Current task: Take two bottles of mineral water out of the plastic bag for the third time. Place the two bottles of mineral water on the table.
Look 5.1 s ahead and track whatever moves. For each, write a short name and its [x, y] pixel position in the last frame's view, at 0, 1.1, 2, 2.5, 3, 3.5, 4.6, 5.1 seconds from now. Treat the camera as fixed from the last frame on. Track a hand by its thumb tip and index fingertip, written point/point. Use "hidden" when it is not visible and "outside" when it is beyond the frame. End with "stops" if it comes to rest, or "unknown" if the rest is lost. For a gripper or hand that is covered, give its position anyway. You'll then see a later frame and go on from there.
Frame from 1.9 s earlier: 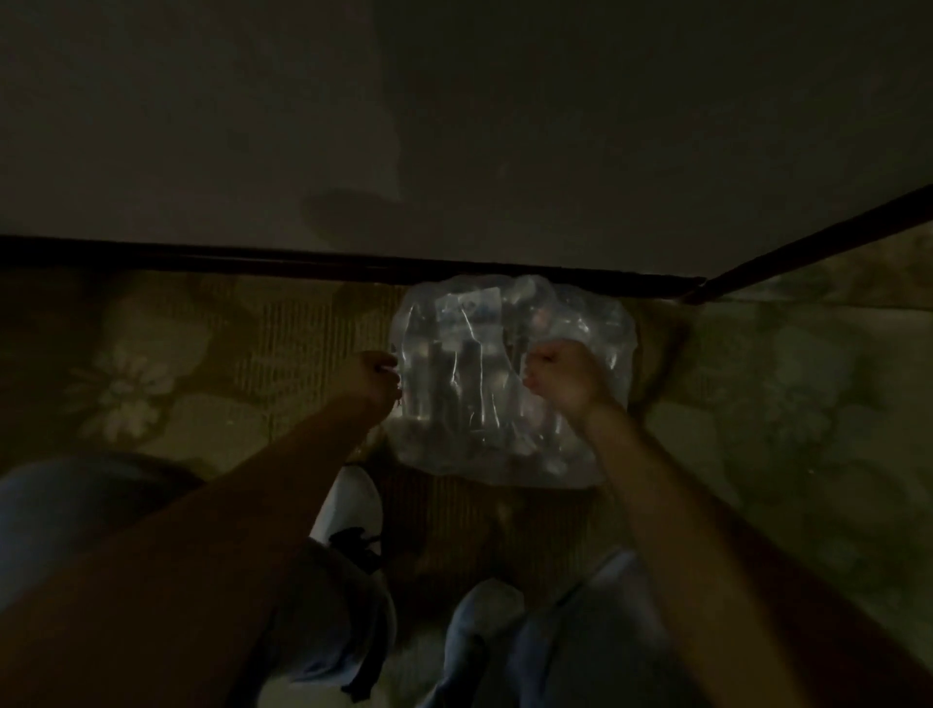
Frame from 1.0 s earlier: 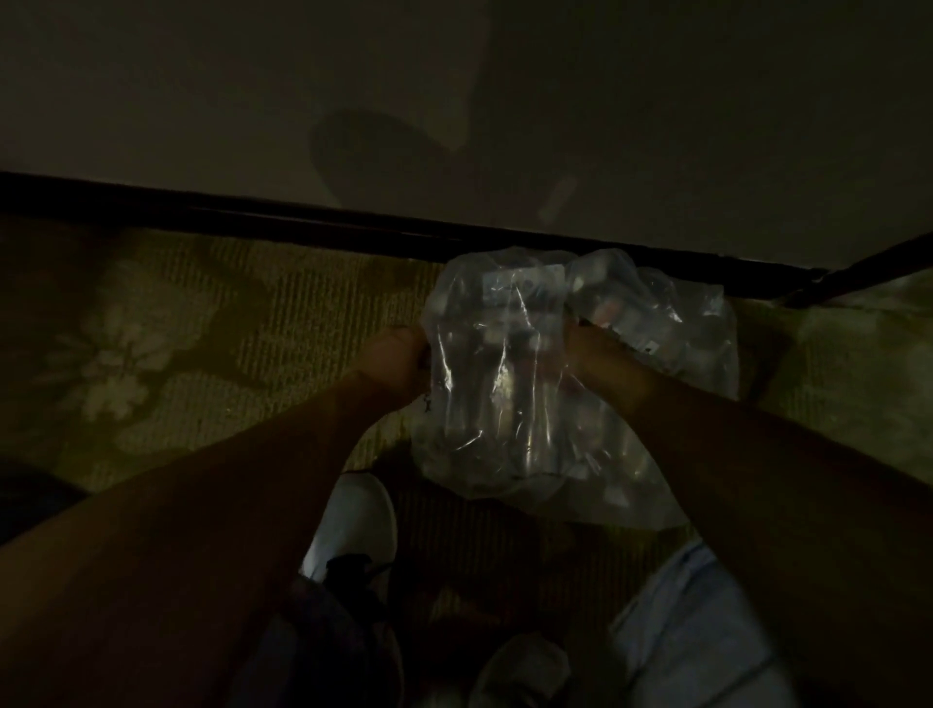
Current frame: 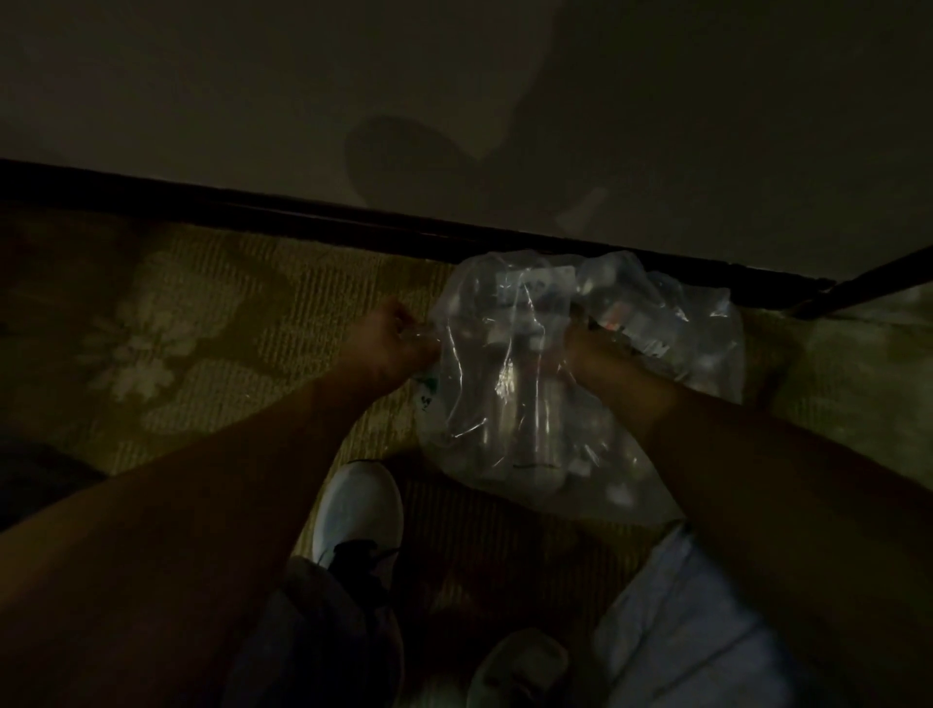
clear water bottle with white cap: [432, 365] [373, 410] hidden hidden hidden hidden hidden hidden
left hand: [440, 336]/[414, 313] [387, 365]/[372, 398] unknown
right hand: [569, 336]/[577, 331] [620, 323]/[643, 314] unknown

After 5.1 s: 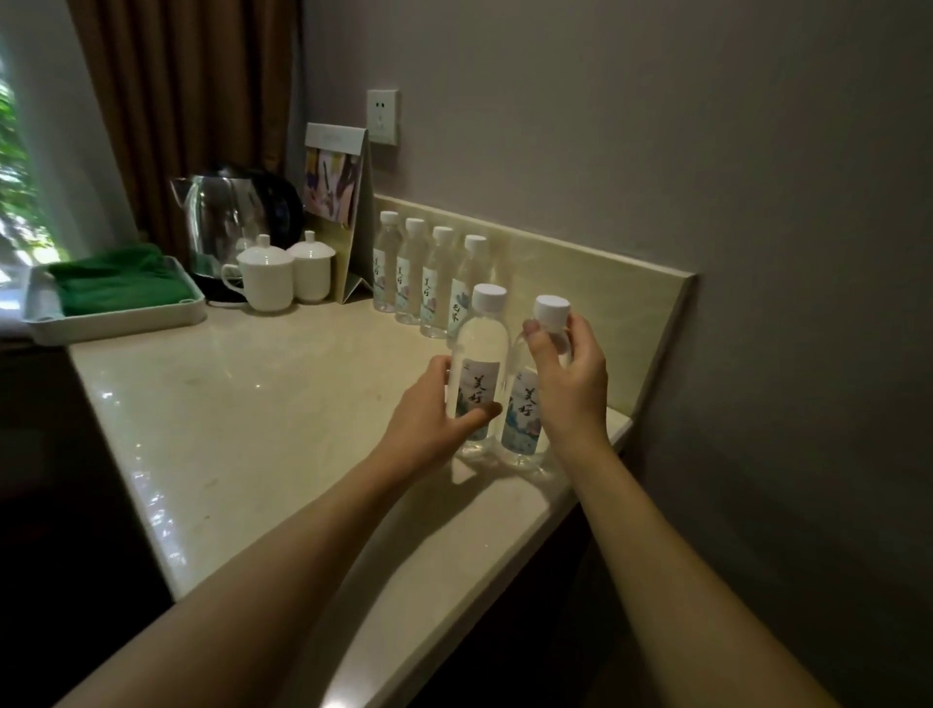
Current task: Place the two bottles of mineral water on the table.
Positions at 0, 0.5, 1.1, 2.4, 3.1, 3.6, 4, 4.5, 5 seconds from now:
clear water bottle with white cap: [477, 374] [481, 339] [484, 330] [496, 306] stops
clear water bottle with white cap: [534, 385] [516, 353] [516, 344] [523, 314] stops
left hand: [496, 405]/[466, 364] [500, 376]/[484, 342] [496, 373]/[475, 345] [498, 349]/[482, 335] [495, 350]/[480, 337] [496, 351]/[481, 337] [495, 350]/[481, 338] [494, 352]/[481, 339] [487, 350]/[477, 334]
right hand: [536, 318]/[544, 309] [490, 344]/[548, 310] [494, 386]/[533, 382] [508, 352]/[543, 362] stops

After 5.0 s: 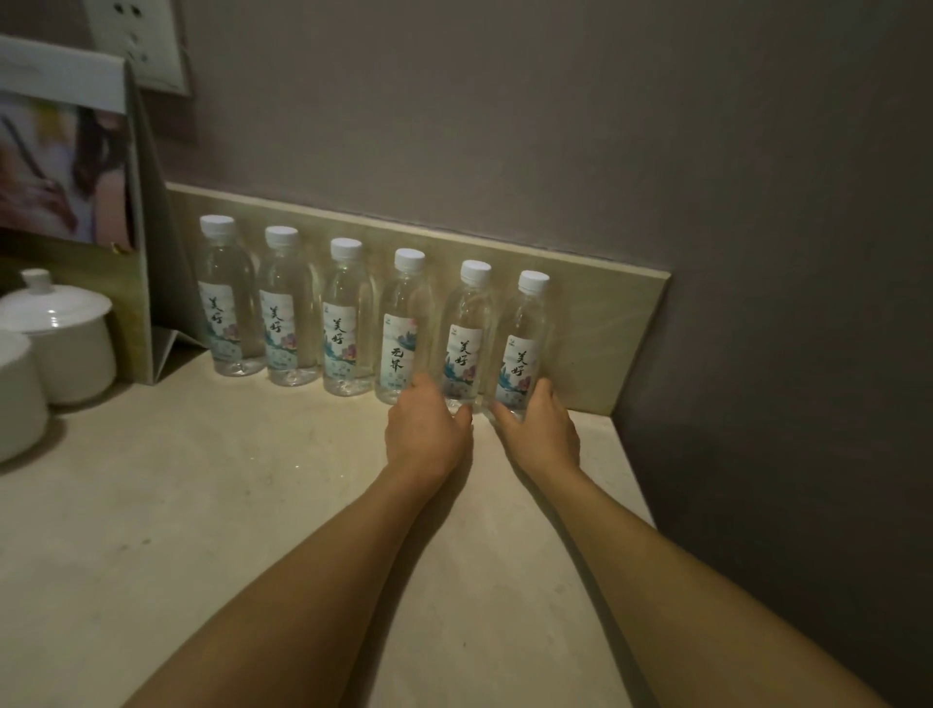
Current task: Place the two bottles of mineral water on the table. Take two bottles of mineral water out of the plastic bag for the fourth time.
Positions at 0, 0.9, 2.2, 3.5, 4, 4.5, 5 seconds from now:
left hand: [465, 400]/[433, 380] [615, 388]/[596, 392] outside outside outside outside outside
right hand: [490, 398]/[526, 391] [625, 379]/[651, 365] outside outside outside outside outside

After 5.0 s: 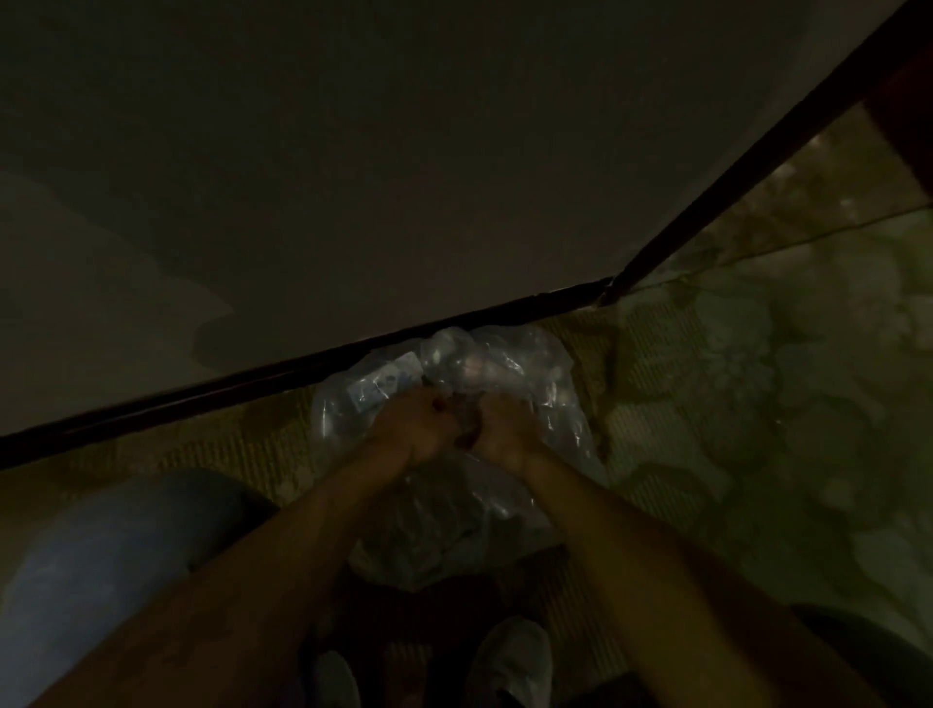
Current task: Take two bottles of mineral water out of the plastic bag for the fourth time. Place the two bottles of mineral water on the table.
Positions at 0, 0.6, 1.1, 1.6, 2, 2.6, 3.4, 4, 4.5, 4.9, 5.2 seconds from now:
clear water bottle with white cap: [465, 418] [457, 454] [419, 457] [423, 468] [432, 442] [419, 532] hidden hidden hidden hidden hidden
clear water bottle with white cap: hidden hidden hidden hidden [468, 410] [560, 444] hidden hidden hidden hidden hidden
left hand: [459, 409]/[460, 418] [464, 367]/[502, 417] [462, 394]/[442, 409] [472, 422]/[444, 436] [469, 392]/[453, 412] [413, 386]/[479, 435] unknown
right hand: [456, 422]/[469, 415] [468, 487]/[430, 402] [476, 413]/[487, 414] [462, 404]/[479, 404] [454, 446]/[452, 386] [581, 408]/[643, 408] unknown

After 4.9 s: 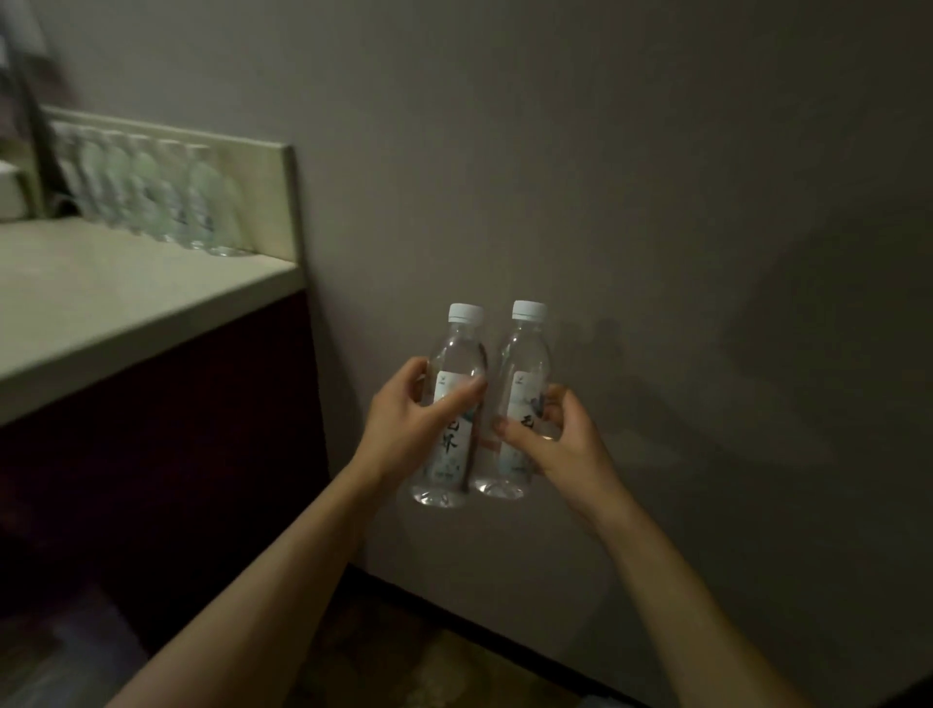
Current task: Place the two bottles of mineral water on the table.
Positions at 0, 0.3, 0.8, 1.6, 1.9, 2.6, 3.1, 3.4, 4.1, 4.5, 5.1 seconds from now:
clear water bottle with white cap: [450, 409] [232, 368] [1, 296] [96, 213] [94, 203] [97, 188] [100, 185] [99, 185] [98, 185] [99, 185] [43, 176]
clear water bottle with white cap: [513, 401] [357, 367] [175, 303] [181, 229] [184, 230] [217, 214] [239, 210] [248, 211] [248, 211] [249, 210] [236, 204]
left hand: [481, 383]/[463, 376] [301, 347]/[298, 338] [97, 292]/[103, 264] [131, 210]/[122, 186] [139, 215]/[125, 191] [158, 220]/[152, 188] [160, 217]/[155, 190] [158, 217]/[153, 189] [159, 218]/[153, 189] [159, 218]/[155, 190] [103, 206]/[98, 176]
right hand: [494, 422]/[520, 396] [326, 390]/[367, 360] [144, 333]/[171, 292] [152, 245]/[180, 217] [154, 243]/[188, 218] [183, 234]/[219, 233] [214, 228]/[242, 227] [221, 228]/[254, 226] [222, 226]/[255, 226] [223, 226]/[256, 227] [99, 229]/[123, 216]

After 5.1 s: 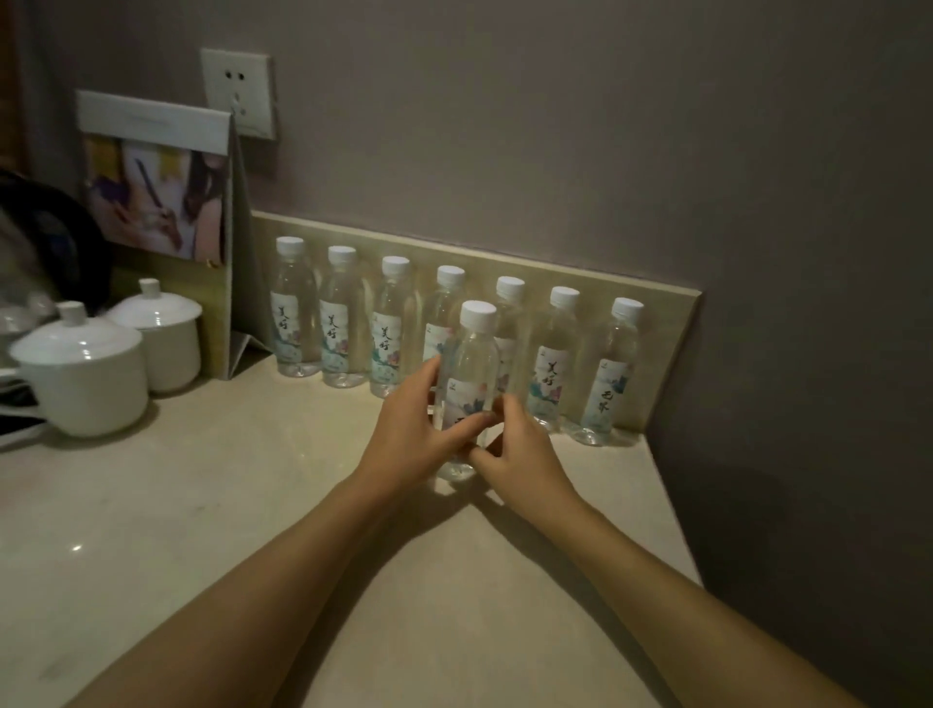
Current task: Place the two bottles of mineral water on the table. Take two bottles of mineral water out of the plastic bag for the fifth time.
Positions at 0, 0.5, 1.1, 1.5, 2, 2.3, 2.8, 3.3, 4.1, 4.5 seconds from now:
clear water bottle with white cap: [466, 391] [243, 327] [248, 313] [254, 313] [261, 314] [260, 314] [248, 310] [253, 323] hidden hidden
left hand: [497, 413]/[471, 358] [272, 347]/[271, 320] [273, 337]/[276, 322] [275, 342]/[280, 327] [273, 343]/[282, 333] [272, 344]/[282, 333] [266, 337]/[266, 337] [456, 351]/[465, 373] outside outside
right hand: [452, 439]/[472, 407] [266, 376]/[299, 357] [276, 357]/[312, 341] [278, 357]/[310, 345] [282, 359]/[312, 345] [282, 358]/[313, 346] [279, 350]/[319, 342] [487, 357]/[509, 356] outside outside

